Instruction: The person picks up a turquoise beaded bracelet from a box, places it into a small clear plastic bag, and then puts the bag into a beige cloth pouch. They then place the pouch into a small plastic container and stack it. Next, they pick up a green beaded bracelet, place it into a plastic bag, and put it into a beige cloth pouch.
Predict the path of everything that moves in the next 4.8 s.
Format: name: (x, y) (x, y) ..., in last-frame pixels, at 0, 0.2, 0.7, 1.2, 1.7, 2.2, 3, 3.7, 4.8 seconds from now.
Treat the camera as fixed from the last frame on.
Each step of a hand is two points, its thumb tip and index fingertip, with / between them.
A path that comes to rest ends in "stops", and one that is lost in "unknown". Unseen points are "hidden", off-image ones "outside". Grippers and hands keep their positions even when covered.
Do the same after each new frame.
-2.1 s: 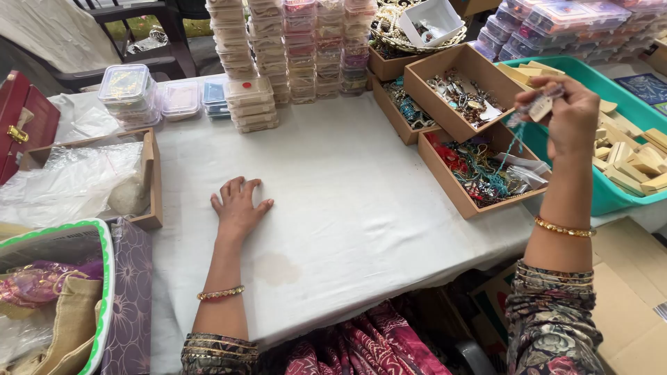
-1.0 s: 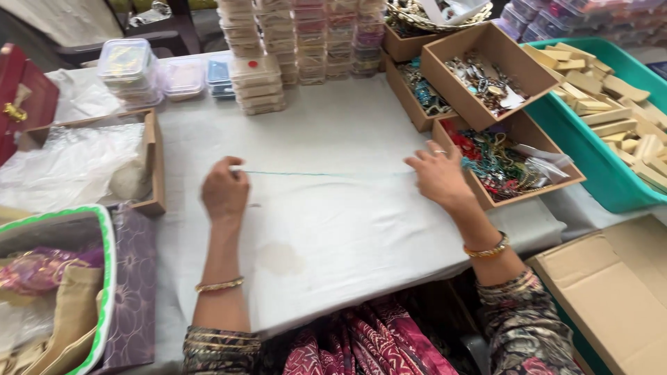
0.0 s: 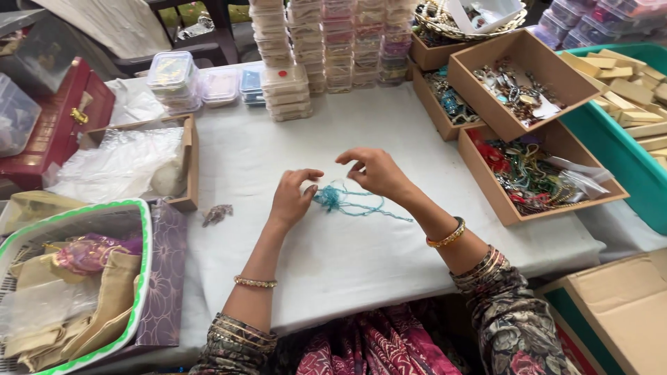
turquoise beaded bracelet: (338, 200) (337, 199) (406, 219) (345, 192) (349, 183) (344, 190) (339, 178) (332, 173) (343, 184)
left hand: (316, 187)/(320, 174) (327, 196)/(315, 171) (398, 228)/(401, 221) (339, 161)/(340, 158) (331, 165)/(337, 149) (315, 148)/(321, 147) (330, 157)/(355, 164) (318, 149)/(339, 155) (329, 166)/(348, 166)
right hand: (347, 177)/(337, 163) (367, 166)/(360, 155) (388, 146)/(386, 142) (351, 155)/(337, 163) (351, 160)/(341, 159) (341, 199)/(332, 168) (346, 178)/(338, 171) (346, 162)/(330, 172) (359, 161)/(349, 165)

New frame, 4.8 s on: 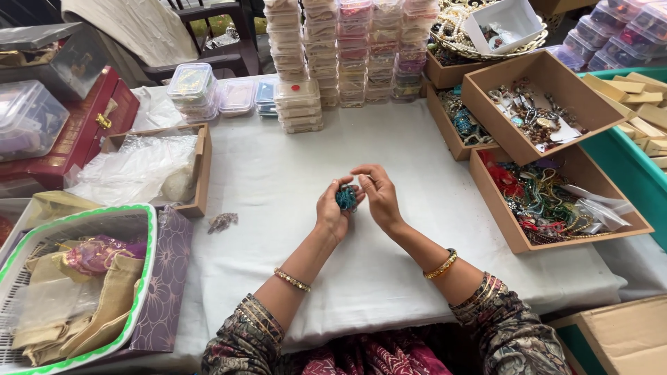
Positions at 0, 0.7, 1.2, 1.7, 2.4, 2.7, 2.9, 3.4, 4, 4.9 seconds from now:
turquoise beaded bracelet: (346, 198) (353, 197) (360, 194) (355, 196) (360, 188) (367, 184) (366, 186) (373, 181) (377, 177) (354, 198)
small clear zip bag: hidden hidden hidden hidden (339, 158) (338, 172) (345, 187) (339, 178) (332, 190) (333, 195)
left hand: (333, 179)/(351, 180) (367, 186)/(366, 176) (193, 108)/(195, 109) (155, 157)/(145, 156) (335, 173)/(331, 174) (350, 187)/(343, 185) (351, 184)/(346, 189) (334, 176)/(330, 179) (350, 201)/(356, 184) (356, 203)/(350, 190)
right hand: (360, 176)/(351, 179) (361, 182)/(342, 187) (360, 179)/(349, 182) (352, 180)/(342, 185) (353, 174)/(347, 177) (355, 177)/(354, 180) (353, 180)/(352, 184) (356, 179)/(359, 184) (370, 170)/(366, 166) (361, 193)/(351, 173)

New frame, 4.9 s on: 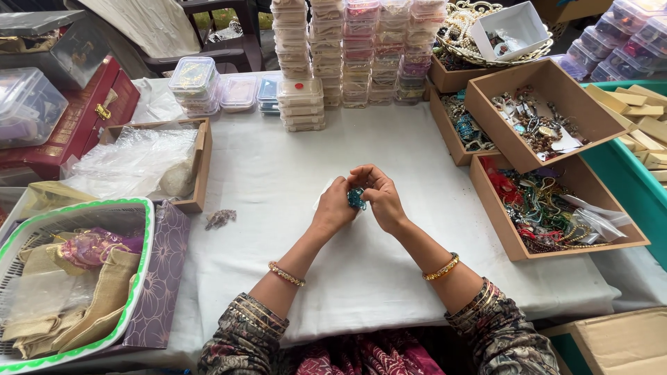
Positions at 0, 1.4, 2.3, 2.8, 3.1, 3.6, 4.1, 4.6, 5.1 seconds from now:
turquoise beaded bracelet: (356, 198) (345, 192) (364, 186) (361, 185) (353, 191) (348, 189) (351, 189) (356, 185) (359, 190)
small clear zip bag: (336, 194) (344, 188) (349, 170) (352, 170) (355, 176) (353, 178) (358, 189) (359, 186) (361, 182)
left hand: (358, 203)/(353, 190) (336, 176)/(337, 153) (347, 169)/(353, 166) (346, 169)/(350, 173) (346, 169)/(342, 165) (342, 165)/(338, 154) (343, 184)/(343, 177) (351, 193)/(343, 184) (356, 189)/(353, 183)
right hand: (364, 193)/(355, 173) (355, 196)/(354, 180) (363, 175)/(365, 172) (369, 171)/(375, 165) (376, 169)/(388, 157) (374, 170)/(375, 171) (373, 185)/(376, 173) (365, 189)/(367, 166) (369, 177)/(372, 155)

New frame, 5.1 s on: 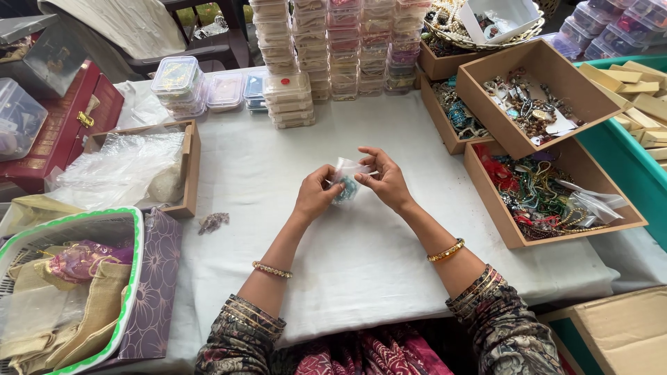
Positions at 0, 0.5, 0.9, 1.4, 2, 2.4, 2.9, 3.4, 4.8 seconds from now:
turquoise beaded bracelet: (346, 187) (346, 186) (347, 171) (345, 173) (345, 180) (343, 181) (346, 179) (348, 188) (341, 186)
small clear zip bag: (348, 179) (342, 178) (342, 167) (339, 173) (340, 178) (339, 178) (347, 175) (348, 185) (343, 181)
left hand: (344, 187)/(341, 181) (342, 178)/(342, 174) (332, 167)/(327, 168) (327, 164)/(328, 167) (343, 179)/(341, 171) (342, 181)/(338, 170) (331, 172)/(329, 169) (344, 176)/(328, 148) (341, 190)/(340, 170)
right hand: (355, 174)/(357, 151) (354, 176)/(351, 171) (353, 182)/(350, 172) (357, 177)/(351, 171) (349, 184)/(347, 176) (351, 180)/(349, 174) (353, 188)/(350, 170) (351, 175)/(347, 175) (355, 173)/(348, 170)

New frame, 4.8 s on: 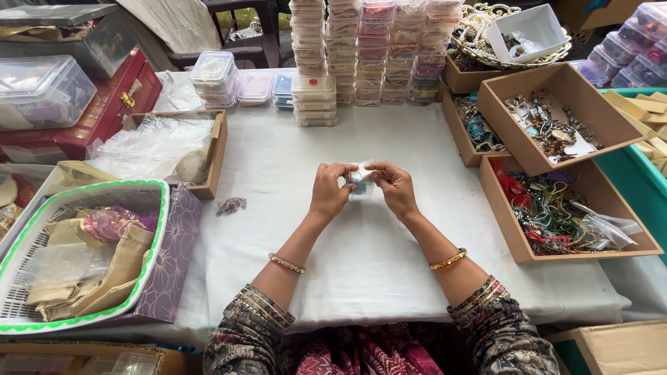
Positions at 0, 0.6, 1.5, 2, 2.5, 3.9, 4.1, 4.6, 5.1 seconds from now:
turquoise beaded bracelet: (357, 183) (359, 186) (361, 171) (361, 182) (356, 187) (384, 170) (380, 173) (367, 185) (368, 189)
small clear zip bag: (360, 179) (360, 184) (362, 169) (362, 180) (356, 185) (384, 169) (381, 172) (369, 183) (367, 187)
beige cloth pouch: (128, 254) (128, 254) (128, 254) (128, 254) (60, 220) (333, 168) (333, 168) (339, 172) (353, 183)
left hand: (357, 188)/(358, 168) (355, 180)/(355, 177) (355, 170)/(352, 173) (144, 180)/(131, 184) (58, 203)/(53, 197) (345, 193)/(343, 180) (341, 188)/(338, 185) (349, 178)/(346, 182) (352, 177)/(350, 180)
right hand: (372, 172)/(366, 169) (366, 182)/(369, 178) (361, 183)/(357, 169) (363, 187)/(362, 179) (358, 191)/(356, 182) (382, 173)/(390, 157) (379, 176)/(385, 158) (365, 188)/(369, 181) (371, 184)/(372, 186)

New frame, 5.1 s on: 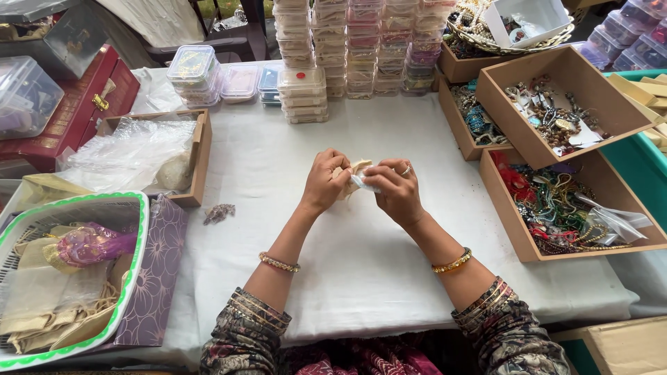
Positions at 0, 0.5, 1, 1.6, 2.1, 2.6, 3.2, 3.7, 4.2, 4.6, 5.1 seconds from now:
beige cloth pouch: (349, 176) (347, 183) (353, 182) (355, 188) (357, 189) (356, 179) (356, 184) (353, 187) (367, 182) (372, 179) (365, 174)
left hand: (349, 170)/(346, 173) (355, 172)/(351, 179) (364, 189)/(367, 158) (364, 173)/(377, 159) (362, 168)/(376, 157) (360, 172)/(373, 154) (350, 171)/(371, 154) (354, 169)/(370, 152) (353, 165)/(356, 157) (361, 174)/(362, 165) (348, 174)/(348, 168)
right hand: (367, 177)/(368, 179) (365, 186)/(361, 179) (365, 181)/(371, 175) (366, 183)/(367, 177) (367, 178)/(365, 171) (365, 176)/(368, 172) (350, 195)/(358, 176) (358, 189)/(368, 179) (372, 169)/(380, 166) (380, 162)/(386, 158) (376, 170)/(379, 167)

